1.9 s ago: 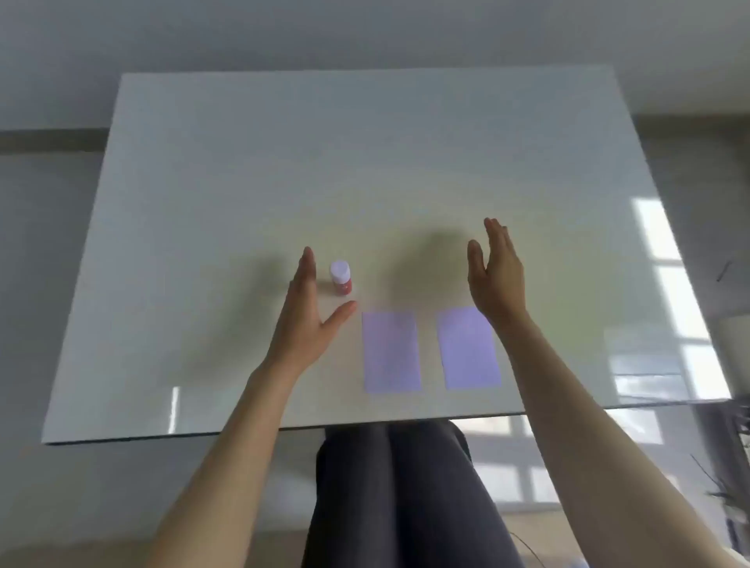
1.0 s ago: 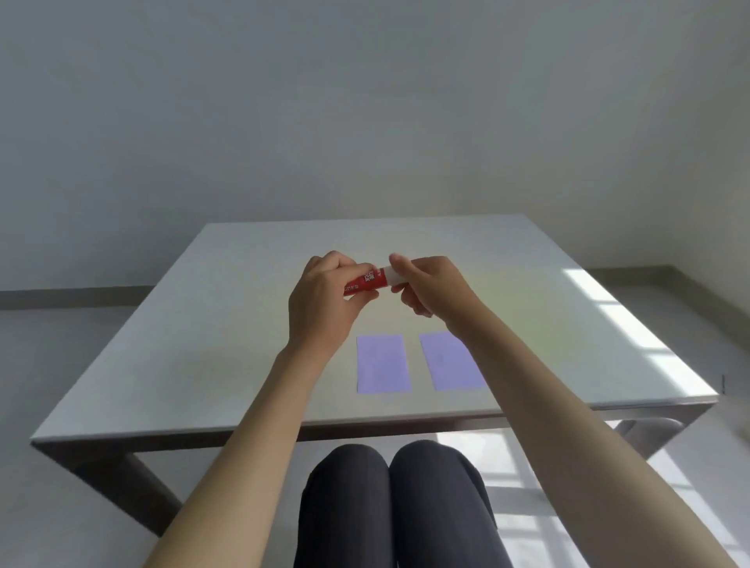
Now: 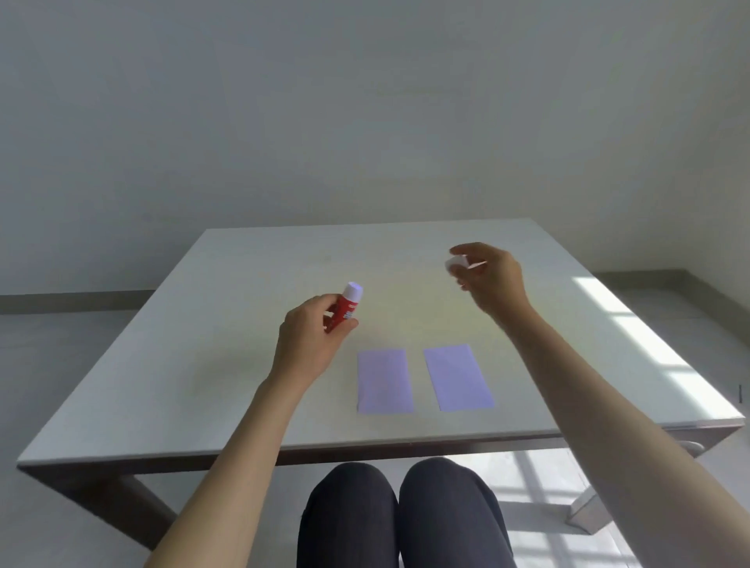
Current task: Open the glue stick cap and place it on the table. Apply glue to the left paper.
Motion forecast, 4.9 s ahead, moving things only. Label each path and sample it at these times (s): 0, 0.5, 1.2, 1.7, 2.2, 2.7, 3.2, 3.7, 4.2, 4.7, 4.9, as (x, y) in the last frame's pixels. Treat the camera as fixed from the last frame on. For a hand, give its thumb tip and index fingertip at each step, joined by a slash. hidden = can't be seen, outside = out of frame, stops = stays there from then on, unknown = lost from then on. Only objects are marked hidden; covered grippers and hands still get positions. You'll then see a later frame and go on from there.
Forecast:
red glue stick: (345, 307) (345, 316) (380, 299) (383, 303) (384, 308) (377, 305) (390, 317) (394, 355) (391, 383) (422, 361) (417, 392)
white glue stick cap: (456, 265) (473, 318) stops
left hand: (352, 319)/(348, 304) (352, 315)/(354, 305) (392, 297)/(389, 288) (394, 299)/(393, 291) (393, 304)/(387, 295) (387, 304)/(383, 297) (394, 323)/(393, 297) (372, 396)/(359, 331) (373, 395)/(353, 327) (372, 397)/(355, 330) (369, 396)/(365, 340)
right hand: (451, 265)/(451, 254) (472, 327)/(479, 292) (394, 318)/(394, 337) (404, 309)/(394, 340) (415, 314)/(400, 334) (403, 318)/(386, 336) (402, 321)/(383, 311) (392, 353)/(386, 340) (389, 387)/(375, 377) (419, 363)/(408, 351) (414, 397)/(398, 390)

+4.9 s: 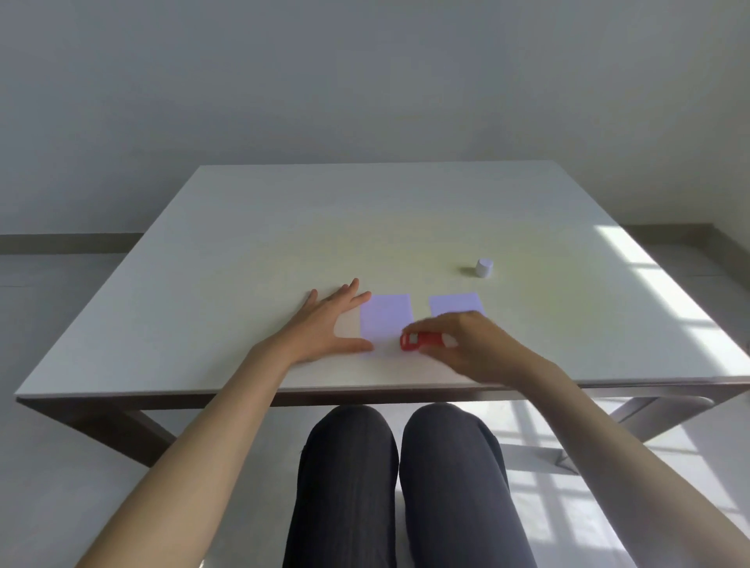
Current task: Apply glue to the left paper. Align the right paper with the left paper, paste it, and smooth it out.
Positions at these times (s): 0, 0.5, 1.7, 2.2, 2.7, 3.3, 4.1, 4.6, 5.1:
red glue stick: (422, 341) (433, 318) (358, 234) (341, 244) (339, 250) stops
purple paper sheet: (386, 324) (386, 324) (386, 324) (387, 319) (378, 336) (450, 286) (474, 317) (467, 325) (420, 322)
left hand: (372, 344)/(369, 286) (372, 345)/(369, 290) (367, 238)/(366, 250) (345, 247)/(344, 256) (353, 263)/(334, 255) (426, 309)/(426, 310) (445, 332)/(442, 335) (444, 334)/(439, 295) (406, 343)/(396, 300)
right hand: (418, 346)/(402, 338) (428, 323)/(418, 311) (389, 300)/(390, 296) (352, 391)/(373, 352) (394, 360)/(394, 365) (476, 315)/(475, 320) (496, 334)/(501, 343) (497, 334)/(495, 308) (445, 337)/(436, 306)

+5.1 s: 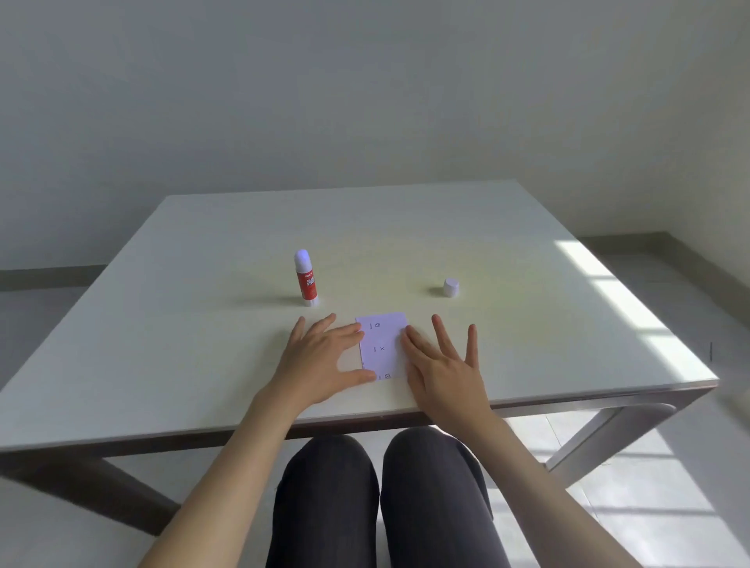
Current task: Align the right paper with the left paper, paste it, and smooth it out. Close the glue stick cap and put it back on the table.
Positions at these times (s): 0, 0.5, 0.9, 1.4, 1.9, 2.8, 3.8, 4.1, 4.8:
red glue stick: (306, 278) (306, 278) (306, 278) (306, 278) (306, 278) (306, 278) (339, 278) (348, 280) (358, 282)
left hand: (374, 367)/(364, 324) (377, 371)/(368, 320) (374, 370)/(363, 317) (375, 375)/(366, 322) (377, 373)/(367, 321) (376, 374)/(366, 322) (342, 273)/(348, 261) (346, 272)/(359, 261) (359, 274)/(367, 270)
right hand: (412, 359)/(403, 327) (397, 336)/(395, 301) (365, 369)/(367, 318) (392, 386)/(400, 326) (381, 423)/(386, 354) (381, 362)/(397, 312) (416, 282)/(401, 284) (369, 293)/(348, 318) (362, 319)/(382, 318)

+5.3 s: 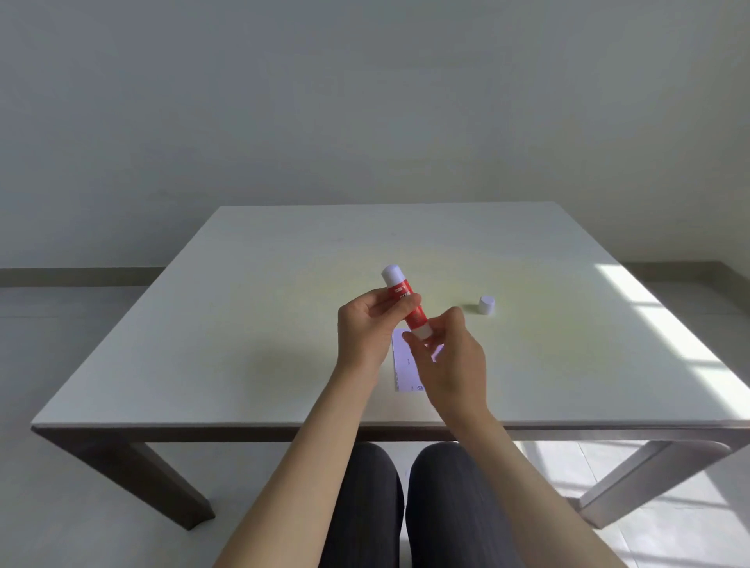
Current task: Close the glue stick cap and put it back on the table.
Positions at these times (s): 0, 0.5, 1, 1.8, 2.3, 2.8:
red glue stick: (408, 302) (396, 301) (399, 308) (388, 315) (359, 280) (366, 290)
white glue stick cap: (486, 305) (473, 297) (460, 290) (406, 301) (360, 263) (366, 275)
left hand: (418, 295)/(413, 292) (417, 299)/(395, 299) (413, 312)/(404, 302) (404, 325)/(377, 313) (380, 276)/(352, 282) (382, 287)/(356, 292)
right hand: (410, 331)/(428, 336) (430, 320)/(448, 294) (464, 292)/(457, 287) (403, 302)/(400, 294) (425, 323)/(432, 347) (431, 332)/(434, 350)

